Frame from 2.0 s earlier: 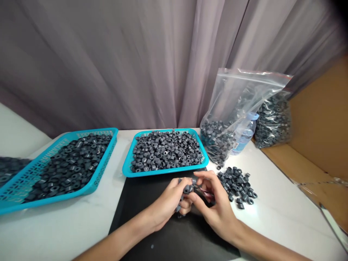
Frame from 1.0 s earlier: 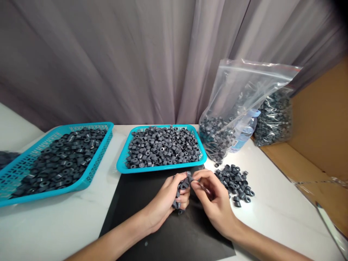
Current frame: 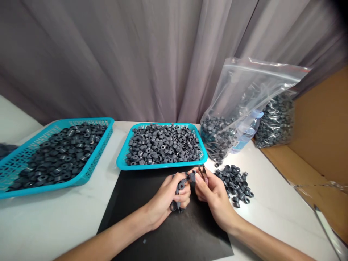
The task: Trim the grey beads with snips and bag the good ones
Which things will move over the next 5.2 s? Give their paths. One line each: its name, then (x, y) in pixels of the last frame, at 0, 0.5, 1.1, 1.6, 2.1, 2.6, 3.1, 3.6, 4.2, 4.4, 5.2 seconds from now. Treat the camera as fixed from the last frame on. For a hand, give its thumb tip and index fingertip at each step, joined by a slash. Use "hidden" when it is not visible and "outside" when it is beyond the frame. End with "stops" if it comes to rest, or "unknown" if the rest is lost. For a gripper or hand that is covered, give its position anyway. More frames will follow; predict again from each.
small metal snips with pink handles: (204, 175) (206, 168) (210, 165) (206, 165) (208, 169) (296, 42) (303, 73) (208, 183) (221, 175) (221, 175) (230, 174)
handful of grey beads: (178, 194) (178, 193) (181, 197) (177, 200) (177, 199) (170, 190) (172, 195) (172, 198) (175, 201) (175, 202) (174, 190)
grey bead: (192, 177) (194, 172) (198, 166) (202, 174) (196, 171) (269, 43) hidden hidden hidden hidden hidden
grey bead: hidden hidden hidden hidden hidden hidden hidden (192, 181) (198, 181) (200, 181) hidden
left hand: (188, 173)/(182, 190) (188, 172)/(181, 192) (192, 170)/(184, 196) (191, 171)/(181, 200) (193, 173)/(184, 195) (184, 165)/(176, 183) (187, 171)/(179, 187) (192, 174)/(182, 192) (193, 173)/(185, 200) (191, 172)/(194, 197) (189, 170)/(177, 188)
right hand: (197, 176)/(193, 180) (199, 171)/(197, 175) (202, 164)/(202, 171) (206, 169)/(198, 177) (198, 172)/(199, 177) (268, 59)/(266, 54) (263, 85)/(255, 86) (195, 185)/(191, 178) (203, 179)/(195, 187) (204, 178)/(200, 192) (216, 177)/(223, 184)

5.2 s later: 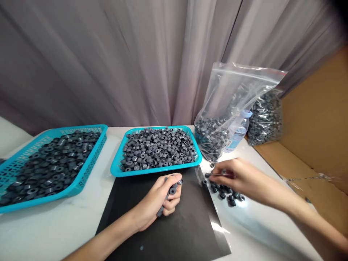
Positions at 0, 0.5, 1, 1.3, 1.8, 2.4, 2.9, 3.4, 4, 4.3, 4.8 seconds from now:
small metal snips with pink handles: (224, 174) (222, 181) (212, 177) (206, 174) (204, 184) (258, 50) (150, 253) outside (224, 170) (169, 207) (163, 231)
handful of grey beads: (170, 194) (168, 188) (164, 191) (166, 195) (164, 195) (162, 194) (114, 157) (126, 161) (138, 174) (147, 181) (143, 184)
left hand: (183, 173)/(172, 192) (179, 171)/(171, 185) (177, 173)/(167, 188) (178, 174)/(169, 192) (177, 170)/(168, 191) (174, 170)/(165, 193) (125, 138)/(115, 148) (135, 142)/(126, 156) (148, 151)/(137, 169) (153, 159)/(146, 178) (146, 163)/(140, 186)
right hand: (211, 179)/(218, 184) (204, 192)/(214, 191) unknown

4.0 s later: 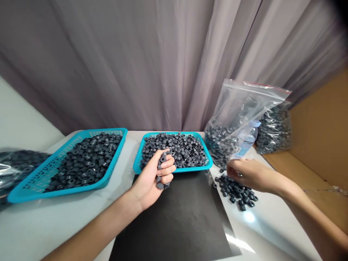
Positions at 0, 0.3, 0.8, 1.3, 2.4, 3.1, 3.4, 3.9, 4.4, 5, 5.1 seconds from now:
small metal snips with pink handles: (235, 173) (189, 198) (186, 215) (204, 181) (190, 192) (195, 192) (197, 188) (205, 179) (206, 175) (195, 189) (196, 189)
handful of grey beads: (163, 168) (169, 175) (168, 177) (166, 173) (182, 198) (182, 192) (181, 194) (183, 190) (183, 190) (184, 196) (183, 196)
grey bead: hidden hidden (173, 198) (187, 181) hidden hidden hidden hidden hidden hidden hidden
left hand: (170, 151)/(163, 164) (173, 158)/(169, 172) (169, 160)/(166, 177) (168, 159)/(165, 169) (187, 181)/(189, 188) (190, 177)/(188, 187) (187, 178)/(189, 185) (188, 177)/(190, 185) (190, 177)/(192, 184) (186, 178)/(190, 185) (187, 177)/(190, 186)
right hand: (231, 172)/(233, 176) (184, 196)/(185, 189) (187, 202)/(175, 200) (190, 183)/(189, 186) (186, 193)/(185, 194) (184, 201)/(187, 192) (186, 191)/(188, 191) (194, 181)/(193, 180) (194, 178)/(191, 183) (188, 191)/(189, 187) (190, 192)/(190, 189)

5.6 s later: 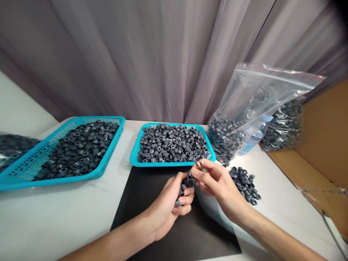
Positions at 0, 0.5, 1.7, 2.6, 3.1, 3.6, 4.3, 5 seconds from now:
small metal snips with pink handles: (202, 169) (206, 165) (307, 78) (245, 117) (244, 125) (300, 33) (181, 200) (195, 193)
handful of grey beads: (183, 189) (184, 190) (181, 188) (182, 194) (182, 194) (179, 188) (175, 180) (178, 187)
grey bead: (191, 174) (193, 171) (265, 87) (222, 126) (215, 125) (272, 55) hidden hidden
left hand: (187, 173)/(189, 181) (190, 174)/(193, 184) (189, 172)/(183, 183) (190, 177)/(183, 188) (190, 176)/(182, 191) unknown
right hand: (193, 170)/(196, 178) (197, 167)/(199, 180) (275, 82)/(267, 99) (230, 118)/(222, 135) (222, 120)/(216, 137) (278, 47)/(283, 55) (179, 200)/(175, 198) (192, 190)/(183, 183)

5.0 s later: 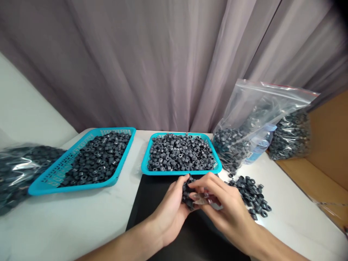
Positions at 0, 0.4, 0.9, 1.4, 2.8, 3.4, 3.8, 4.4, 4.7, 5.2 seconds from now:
small metal snips with pink handles: (204, 200) (197, 213) (224, 202) (195, 211) (219, 176) (225, 177) (224, 178) (226, 175) (220, 220) (219, 245)
handful of grey beads: (188, 194) (189, 191) (185, 186) (185, 178) (180, 171) (184, 175) (185, 177) stops
grey bead: hidden hidden hidden hidden (202, 179) (204, 177) (203, 177) (205, 175) (201, 188) (198, 203)
left hand: (189, 175)/(193, 180) (190, 177)/(191, 184) (191, 176)/(185, 185) (189, 167)/(183, 179) (187, 160)/(180, 169) (190, 165)/(184, 175) (191, 167)/(185, 177) stops
right hand: (202, 197)/(193, 189) (197, 206)/(190, 199) (209, 194)/(210, 192) (194, 213)/(190, 211) (205, 177)/(203, 181) (208, 177)/(206, 180) (208, 176)/(206, 179) (211, 174)/(208, 178) (215, 202)/(204, 195) (203, 209)/(201, 212)

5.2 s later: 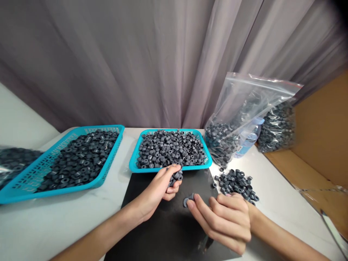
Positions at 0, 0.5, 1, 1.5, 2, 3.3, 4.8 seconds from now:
small metal snips with pink handles: (207, 242) (227, 180) (280, 54) (196, 243) (197, 225) (211, 223) (215, 201)
handful of grey beads: (176, 178) (175, 178) (175, 181) (178, 195) (179, 196) stops
grey bead: (187, 202) (213, 149) hidden hidden hidden hidden hidden
left hand: (183, 165)/(176, 176) (181, 164)/(176, 175) (181, 168)/(175, 182) (179, 179)/(183, 193) (181, 180)/(189, 187) (185, 184)/(188, 188) (186, 182)/(196, 186)
right hand: (192, 207)/(190, 210) (227, 159)/(216, 155) (263, 54)/(278, 61) (181, 223)/(179, 203) (190, 208)/(186, 198) (195, 225)/(192, 204) (200, 195)/(198, 191)

